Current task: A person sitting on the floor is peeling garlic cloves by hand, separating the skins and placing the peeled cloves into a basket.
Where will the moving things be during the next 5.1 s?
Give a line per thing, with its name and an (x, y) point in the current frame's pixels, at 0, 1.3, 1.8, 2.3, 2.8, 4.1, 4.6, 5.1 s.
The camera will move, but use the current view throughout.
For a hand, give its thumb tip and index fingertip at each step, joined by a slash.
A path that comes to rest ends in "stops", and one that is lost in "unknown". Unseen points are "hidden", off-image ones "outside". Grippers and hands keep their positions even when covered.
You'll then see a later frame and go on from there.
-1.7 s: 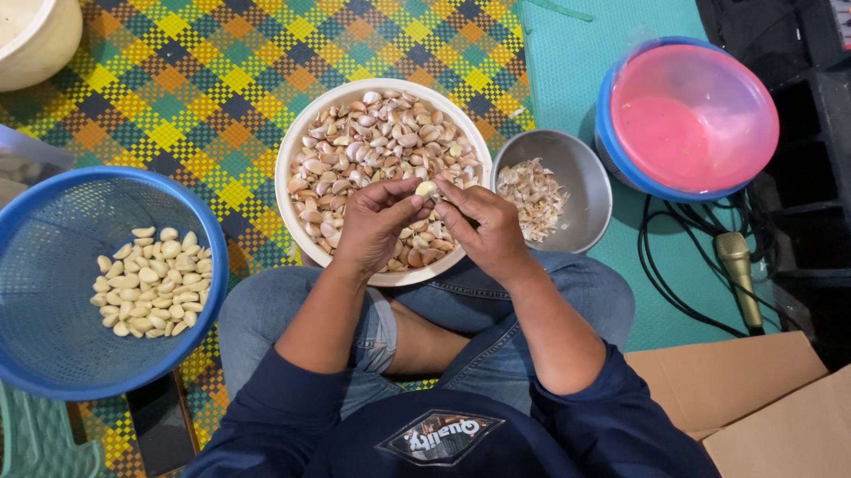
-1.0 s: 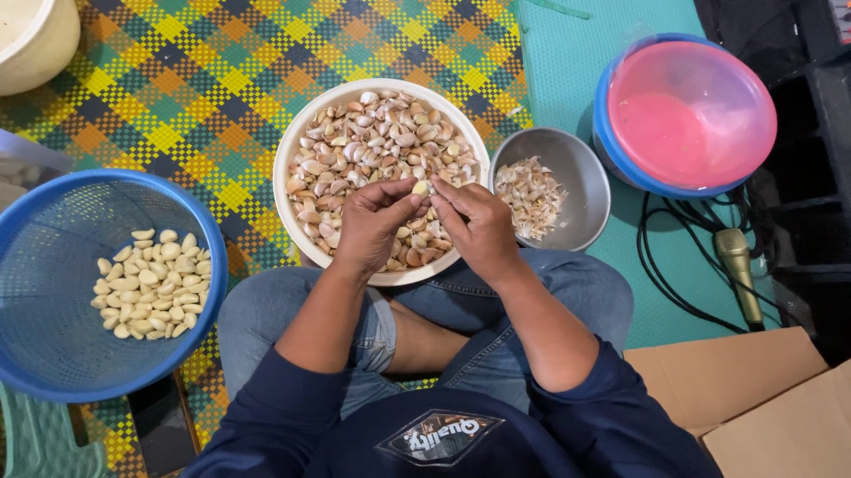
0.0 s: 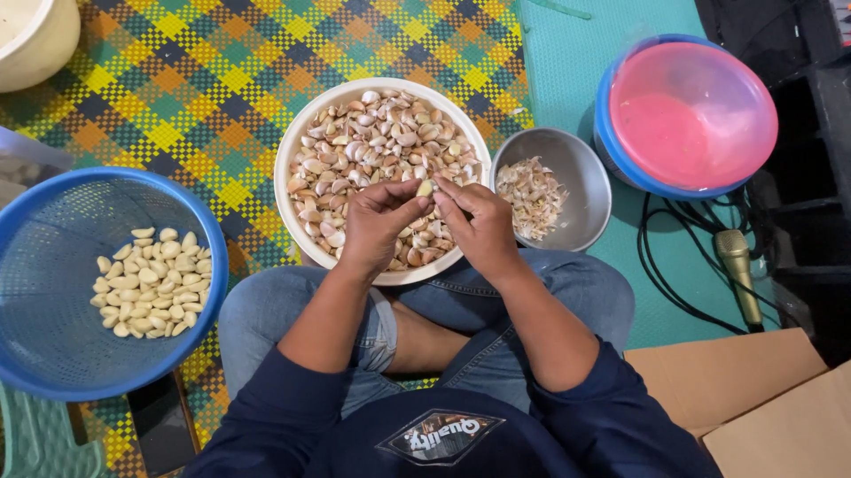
left hand: (429, 201)/(418, 182) (412, 190)/(415, 174) (415, 196)/(417, 179) (409, 190)/(413, 177) (410, 188)/(412, 175) (414, 194)/(415, 182) stops
right hand: (439, 195)/(437, 174) (433, 199)/(434, 173) (430, 205)/(435, 174) (432, 207)/(431, 184) (428, 210)/(426, 188) (431, 206)/(437, 176) (427, 209)/(430, 182) (430, 203)/(433, 183)

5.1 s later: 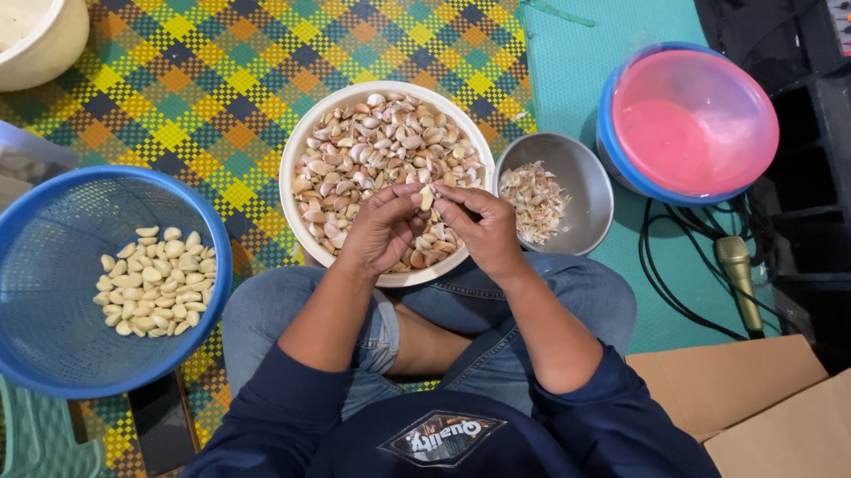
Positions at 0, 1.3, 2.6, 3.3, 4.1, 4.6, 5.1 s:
small knife with olive-green handle: (468, 212) (463, 213) (469, 230) (468, 231) (471, 231) (564, 173) (591, 169)
right hand: (434, 204)/(437, 185) (447, 204)/(443, 187) (452, 199)/(445, 188) (453, 199)/(444, 191) (456, 196)/(448, 189) (542, 150)/(542, 135) (570, 155)/(582, 164)

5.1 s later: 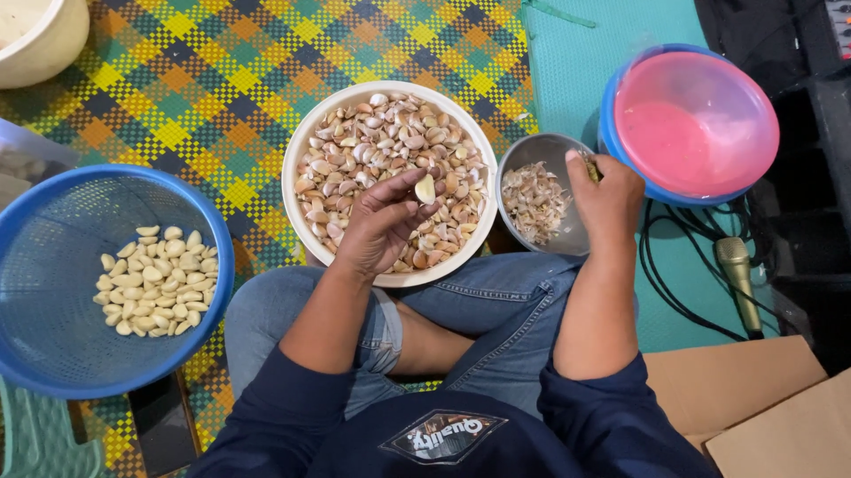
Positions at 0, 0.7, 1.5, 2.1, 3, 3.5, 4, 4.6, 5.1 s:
small knife with olive-green handle: (592, 170) (594, 171) (548, 185) (467, 225) (466, 221) (461, 228) (462, 230) (465, 220) (460, 225)
left hand: (418, 207)/(419, 174) (418, 207)/(409, 168) (420, 203)/(417, 172) (428, 207)/(418, 175) (433, 205)/(416, 178) stops
right hand: (571, 156)/(583, 165) (581, 165)/(592, 177) (535, 167)/(528, 138) (440, 211)/(438, 186) (440, 203)/(436, 183) (446, 203)/(439, 186) (453, 200)/(443, 183) (436, 208)/(434, 184) (452, 200)/(446, 182)

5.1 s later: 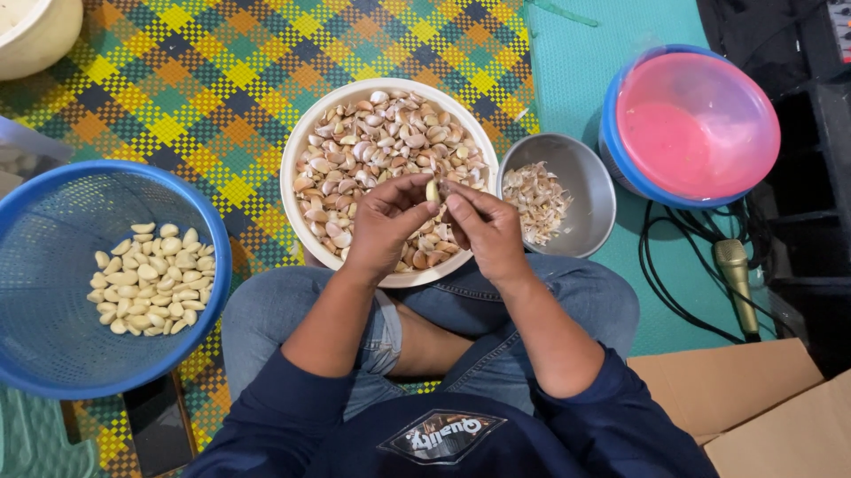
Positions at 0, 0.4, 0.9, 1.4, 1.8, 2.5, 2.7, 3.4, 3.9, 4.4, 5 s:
small knife with olive-green handle: (461, 227) (473, 214) (472, 221) (465, 227) (465, 228) (473, 220) stops
left hand: (439, 206)/(428, 176) (439, 208)/(428, 177) (417, 194)/(419, 174) (422, 201)/(420, 185) (426, 201)/(421, 188) (431, 205)/(425, 182) (430, 205)/(425, 182) (432, 205)/(424, 184) (440, 207)/(432, 190) (433, 198)/(422, 178) (430, 198)/(421, 182)
right hand: (454, 202)/(448, 183) (457, 199)/(451, 180) (443, 210)/(442, 188) (433, 220)/(435, 188) (436, 220)/(434, 193) (449, 207)/(446, 190) (459, 202)/(454, 186) (442, 208)/(447, 173) (444, 206)/(443, 187) stops

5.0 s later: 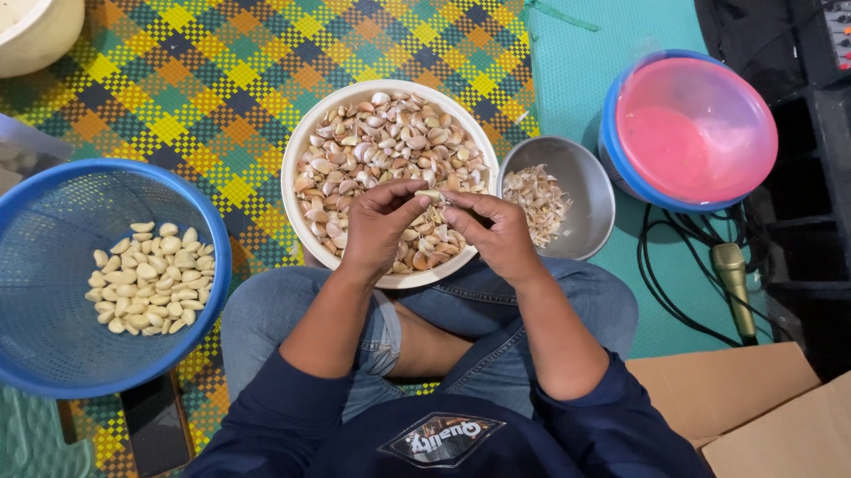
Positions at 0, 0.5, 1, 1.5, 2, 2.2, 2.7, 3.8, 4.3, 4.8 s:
small knife with olive-green handle: (476, 216) (475, 217) (479, 214) (474, 236) (477, 232) (467, 233) (467, 213) (471, 214) stops
left hand: (432, 199)/(422, 183) (433, 200)/(424, 186) (435, 201)/(425, 189) (431, 202)/(420, 177) (427, 197)/(418, 181) (425, 194)/(418, 183) (416, 185)/(417, 182) (424, 197)/(426, 183) (430, 199)/(430, 179) (437, 206)/(428, 176)
right hand: (442, 208)/(442, 187) (441, 213)/(445, 192) (454, 205)/(453, 193) (453, 206)/(450, 194) (464, 199)/(461, 183) (451, 212)/(450, 186) (445, 215)/(448, 185) (446, 211)/(446, 182) stops

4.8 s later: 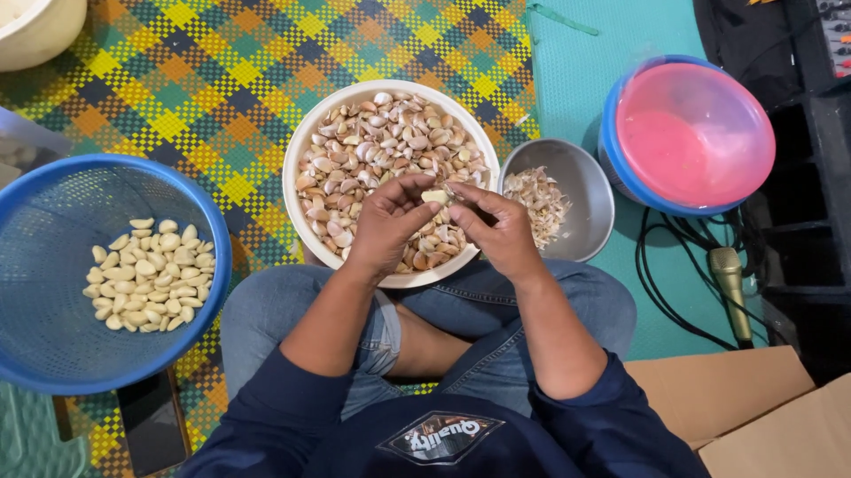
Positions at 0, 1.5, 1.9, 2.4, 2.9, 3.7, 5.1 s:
pale peeled garlic clove: (433, 197) (433, 200) (417, 193) (406, 184) (422, 190) (434, 200) (436, 204)
small knife with olive-green handle: (479, 212) (560, 181) (595, 174) (593, 172) (512, 194) (484, 209) (471, 221)
left hand: (439, 206)/(430, 176) (423, 199)/(423, 182) (407, 192)/(412, 174) (397, 186)/(402, 165) (414, 194)/(418, 170) (429, 205)/(427, 180) (444, 214)/(432, 192)
right hand: (450, 207)/(453, 181) (543, 161)/(540, 146) (577, 171)/(589, 180) (577, 174)/(587, 169) (486, 182)/(486, 173) (463, 197)/(467, 194) (449, 216)/(444, 196)

